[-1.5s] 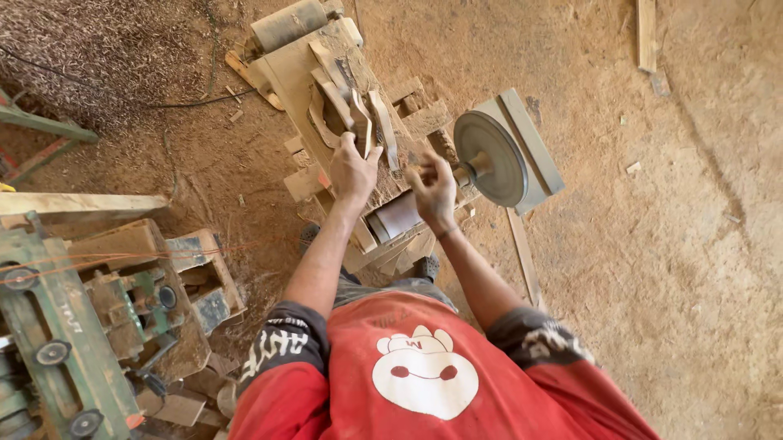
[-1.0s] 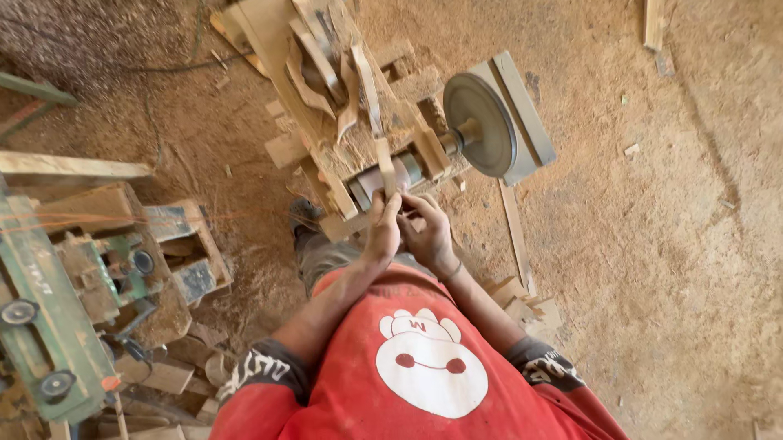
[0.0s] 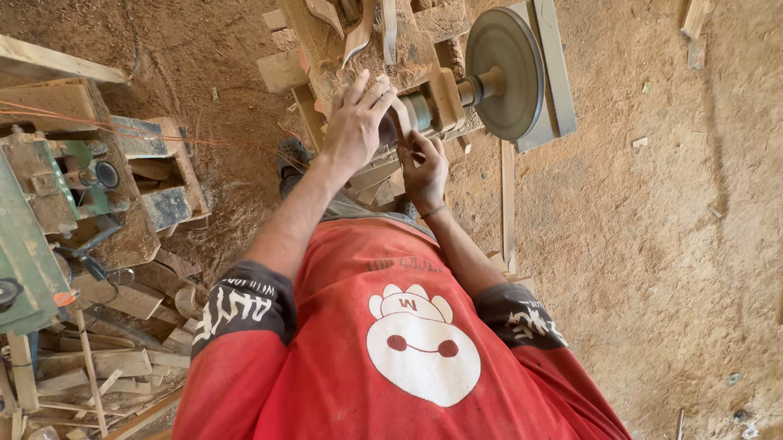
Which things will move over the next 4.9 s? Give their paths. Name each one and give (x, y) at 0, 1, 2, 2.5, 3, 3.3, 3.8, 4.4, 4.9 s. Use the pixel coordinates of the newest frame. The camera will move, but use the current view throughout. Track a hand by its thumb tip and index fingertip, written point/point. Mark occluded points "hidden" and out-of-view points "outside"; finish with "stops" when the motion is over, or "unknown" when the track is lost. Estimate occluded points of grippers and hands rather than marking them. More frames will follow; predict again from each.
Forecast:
curved wooden piece: (401, 116) (405, 134) (399, 97) (399, 114) (405, 124) (410, 134) (418, 146) (415, 131) (428, 158)
left hand: (374, 110)/(394, 86) (382, 127)/(400, 113) (374, 86)/(391, 60) (374, 109)/(392, 88) (389, 125)/(402, 106) (388, 137)/(405, 118) (393, 150)/(411, 131) (394, 137)/(409, 113) (407, 171)/(419, 145)
right hand: (401, 146)/(411, 131) (406, 160)/(415, 149) (398, 121)/(410, 103) (397, 139)/(407, 123) (405, 153)/(414, 137) (410, 166)/(419, 151) (420, 178)/(427, 164) (417, 163)/(424, 149) (429, 189)/(433, 174)

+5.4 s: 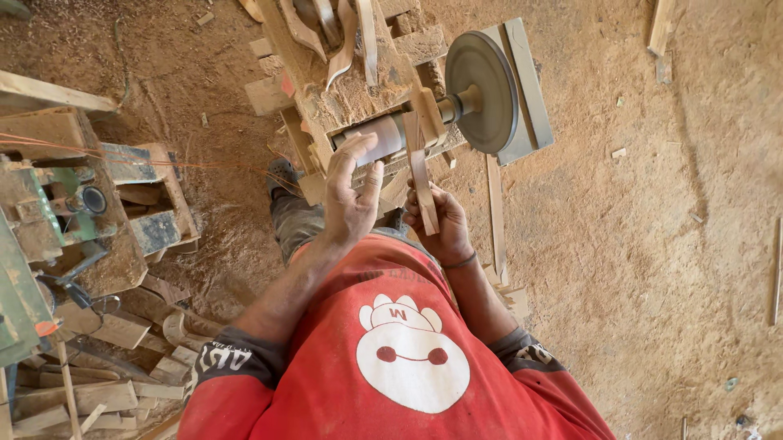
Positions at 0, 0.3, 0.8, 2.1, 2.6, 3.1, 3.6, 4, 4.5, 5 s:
curved wooden piece: (418, 171) (414, 167) (410, 153) (399, 129) (391, 159) (380, 117) (377, 112) (374, 141) (368, 162) (363, 170)
left hand: (378, 165)/(372, 143) (380, 166)/(376, 147) (379, 154)/(378, 131) (380, 133)/(393, 105) (380, 152)/(391, 149) (388, 110)/(379, 88) (379, 94)/(371, 78) (381, 135)/(372, 116) (372, 155)/(364, 141) (367, 161)/(358, 150)
right hand: (438, 191)/(413, 182) (432, 187)/(408, 181) (418, 175)/(414, 157) (402, 157)/(409, 140) (407, 198)/(406, 180) (388, 149)/(393, 140) (386, 139)/(391, 132) (382, 170)/(385, 164) (379, 190)/(382, 180) (379, 197)/(381, 188)

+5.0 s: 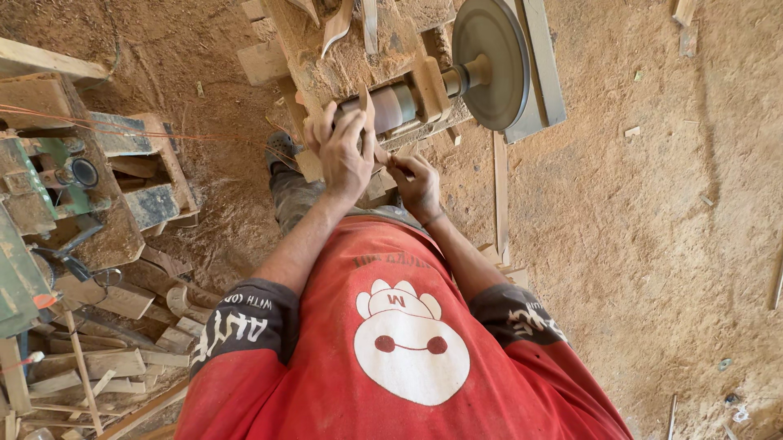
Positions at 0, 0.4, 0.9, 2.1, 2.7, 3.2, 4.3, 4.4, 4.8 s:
curved wooden piece: (372, 134) (374, 106) (368, 97) (387, 166) (392, 138) (399, 71) (411, 53) stops
left hand: (377, 123)/(367, 111) (377, 93)/(368, 77) (370, 83)/(362, 66) (388, 169)/(373, 154) (391, 150)/(386, 124) (404, 39)/(400, 38) (420, 16)/(416, 10) (417, 9)/(412, 11) (407, 19)/(408, 15)
right hand: (389, 165)/(392, 155) (378, 138)/(383, 126) (377, 130)/(382, 118) (405, 203)/(409, 194) (407, 185)/(403, 170) (401, 112)/(410, 101) (406, 83)/(413, 69) (407, 80)/(413, 66) (407, 86)/(414, 72)

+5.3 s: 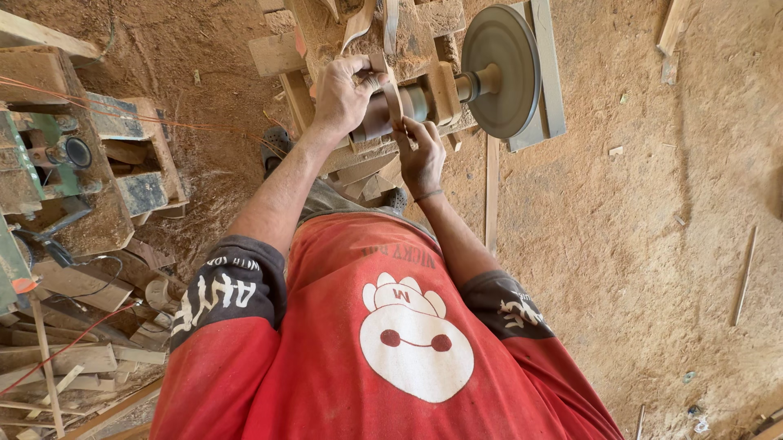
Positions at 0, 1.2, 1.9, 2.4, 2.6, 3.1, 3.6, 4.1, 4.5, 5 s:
curved wooden piece: (390, 94) (395, 129) (400, 146) (397, 157) (397, 159) (398, 168) (414, 148) (410, 144) (405, 137) (374, 144)
left hand: (388, 71)/(389, 68) (391, 106)/(395, 83) (394, 120)/(396, 118) (392, 130)/(395, 128) (388, 131)/(396, 128) (393, 153)/(391, 135) (405, 150)/(405, 125) (413, 176)/(399, 123) (402, 179)/(398, 142) (368, 143)/(372, 135)
right hand: (392, 125)/(401, 111) (397, 167)/(402, 153) (399, 185)/(405, 177) (397, 191)/(403, 182) (397, 193)/(403, 182) (401, 202)/(403, 192) (427, 197)/(411, 190) (417, 194)/(410, 194) (401, 184)/(392, 173) (395, 153)/(401, 134)

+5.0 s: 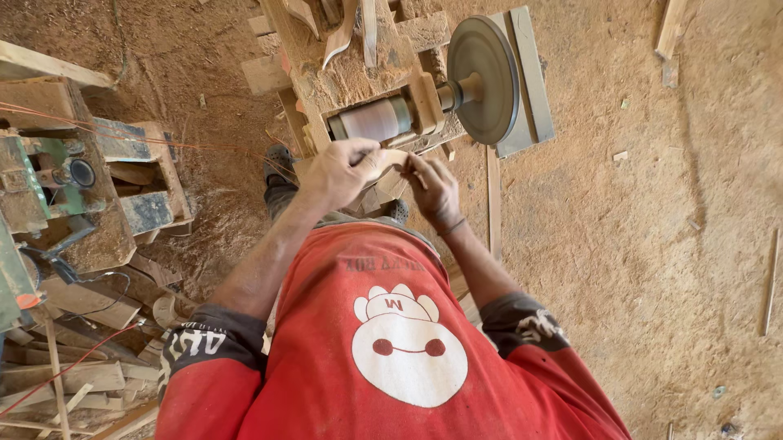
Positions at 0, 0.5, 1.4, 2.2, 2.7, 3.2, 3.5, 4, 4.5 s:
curved wooden piece: (382, 161) (381, 96) (389, 97) (396, 131) (401, 154) (401, 169) (398, 169) (415, 188) (434, 164)
left hand: (376, 160)/(380, 153) (374, 77)/(369, 52) (385, 77)/(378, 48) (391, 111)/(382, 88) (398, 129)/(383, 96) (407, 140)/(385, 96) (408, 144)/(382, 93) (398, 183)/(389, 165) (432, 195)/(426, 171)
right hand: (403, 168)/(408, 150) (387, 133)/(390, 113) (392, 130)/(399, 111) (398, 167)/(404, 152) (400, 187)/(407, 175) (400, 203)/(406, 188) (396, 198)/(400, 183) (432, 224)/(420, 212) (450, 209)/(424, 201)

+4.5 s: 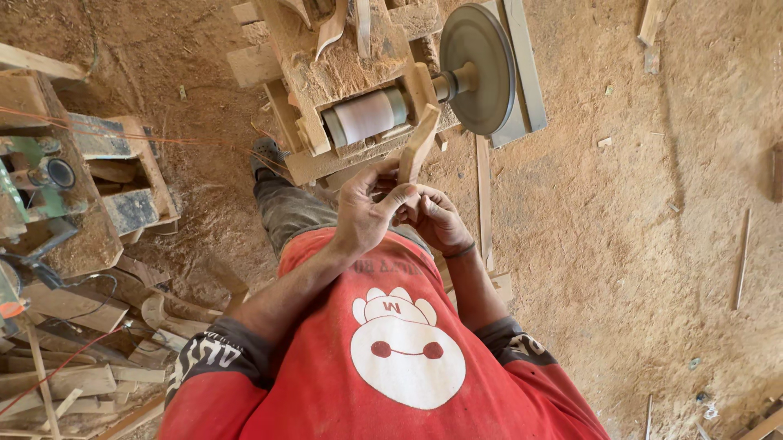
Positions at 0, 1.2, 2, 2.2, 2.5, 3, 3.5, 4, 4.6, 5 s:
curved wooden piece: (414, 155) (382, 97) (385, 141) (388, 130) (371, 93) (371, 82) (379, 104) (392, 140) (386, 129) (390, 130)
left hand: (412, 189)/(405, 163) (378, 79)/(358, 44) (379, 121)/(378, 113) (372, 108)/(375, 104) (351, 57)/(352, 55) (353, 43)/(351, 36) (369, 68)/(363, 65) (384, 115)/(379, 114) (377, 74)/(381, 70) (388, 95)/(391, 81)
right hand: (431, 202)/(404, 194) (385, 133)/(396, 124) (384, 174)/(395, 158) (390, 167)/(396, 154) (381, 133)/(385, 109) (375, 122)/(382, 97) (383, 144)/(391, 123) (390, 172)/(400, 152) (420, 177)/(401, 165) (423, 175)/(408, 164)

